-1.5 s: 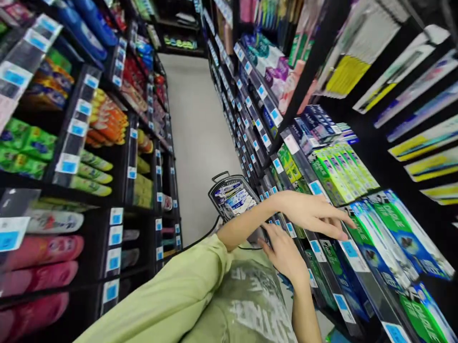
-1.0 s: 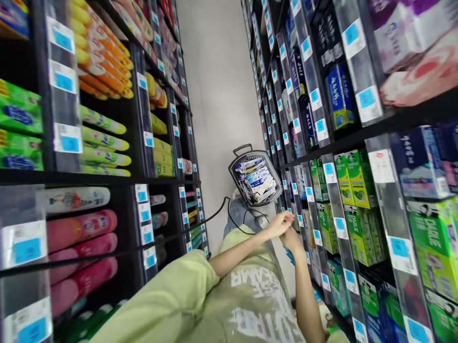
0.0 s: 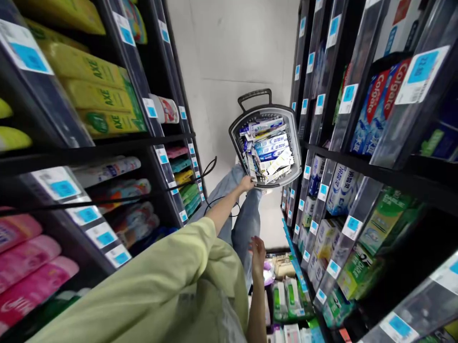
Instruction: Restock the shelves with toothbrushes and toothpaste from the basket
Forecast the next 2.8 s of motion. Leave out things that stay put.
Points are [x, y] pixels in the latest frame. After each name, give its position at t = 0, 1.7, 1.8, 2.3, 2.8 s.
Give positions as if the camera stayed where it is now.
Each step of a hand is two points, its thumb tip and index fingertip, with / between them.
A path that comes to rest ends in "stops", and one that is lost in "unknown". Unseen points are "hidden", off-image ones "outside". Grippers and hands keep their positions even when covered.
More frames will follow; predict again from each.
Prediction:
yellow and white toothbrush pack: hidden [250, 200] [245, 198] [239, 194] [266, 224]
yellow and white toothbrush pack: hidden hidden hidden [269, 179] [278, 255]
right hand: [254, 238]/[256, 236] [265, 205]/[260, 206] [263, 196]/[260, 196] [271, 182]/[269, 179] [320, 246]/[316, 234]

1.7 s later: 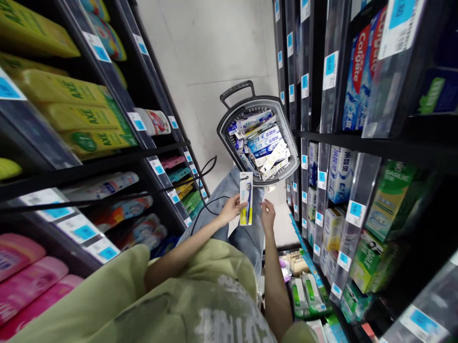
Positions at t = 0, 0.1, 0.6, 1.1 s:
yellow and white toothbrush pack: [245, 198] [240, 196] [233, 194] [252, 220]
yellow and white toothbrush pack: hidden hidden [264, 174] [269, 252]
left hand: [251, 203]/[249, 198] [244, 202]/[243, 197] [235, 199]/[236, 193] [252, 234]/[259, 214]
right hand: [263, 201]/[259, 203] [261, 193]/[258, 193] [266, 177]/[264, 174] [312, 238]/[309, 225]

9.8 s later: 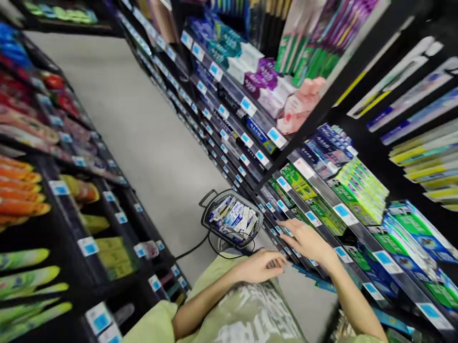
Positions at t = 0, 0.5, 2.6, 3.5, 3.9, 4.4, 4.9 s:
yellow and white pack with teal toothbrush: hidden hidden [227, 250] [218, 242] [226, 220] [242, 224] [238, 232]
yellow and white toothbrush pack: hidden hidden hidden [237, 227] [249, 219] [253, 233] [245, 242]
left hand: [285, 269]/[289, 267] [251, 252]/[255, 254] [228, 258]/[228, 260] [222, 250]/[226, 247] [229, 223]/[233, 225] [244, 241]/[245, 234] [241, 251]/[238, 250]
right hand: [280, 237]/[274, 227] [252, 234]/[249, 232] unknown

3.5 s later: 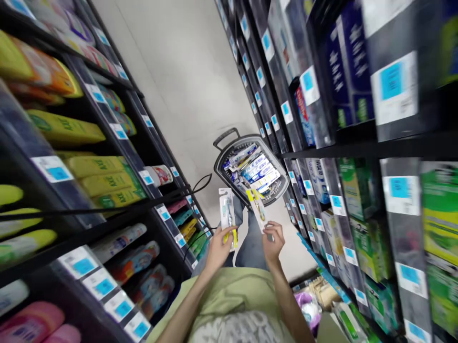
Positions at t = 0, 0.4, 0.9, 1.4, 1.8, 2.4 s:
yellow and white pack with teal toothbrush: [228, 217] [243, 217] [275, 262] [262, 284] [267, 281] [309, 288]
yellow and white toothbrush pack: [257, 209] [291, 252] [301, 319] [277, 341] outside outside
left hand: [231, 233]/[237, 227] [247, 229]/[253, 224] [271, 305]/[273, 274] [261, 331]/[254, 307] [255, 337]/[247, 318] [299, 334]/[297, 295]
right hand: [267, 229]/[263, 232] [336, 248]/[336, 253] [356, 262]/[359, 272] [355, 295]/[322, 267] outside/[282, 325] outside

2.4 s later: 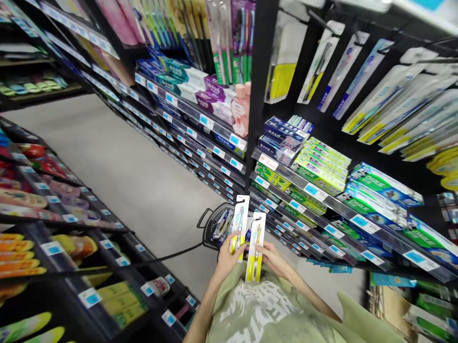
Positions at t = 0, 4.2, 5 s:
yellow and white toothbrush pack: [255, 247] [426, 143] hidden
right hand: [257, 245]/[253, 247] [451, 128]/[451, 115] [401, 165]/[387, 165]

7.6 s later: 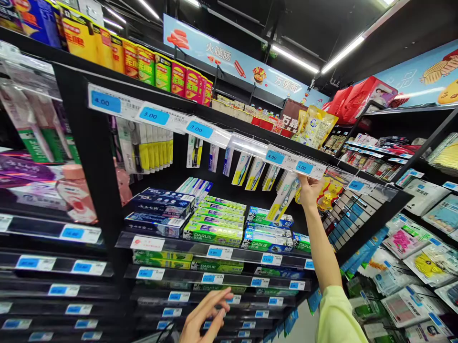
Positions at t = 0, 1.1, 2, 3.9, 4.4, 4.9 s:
left hand: [221, 306]/[231, 289] [224, 312]/[235, 309] [217, 318]/[228, 313] outside outside outside

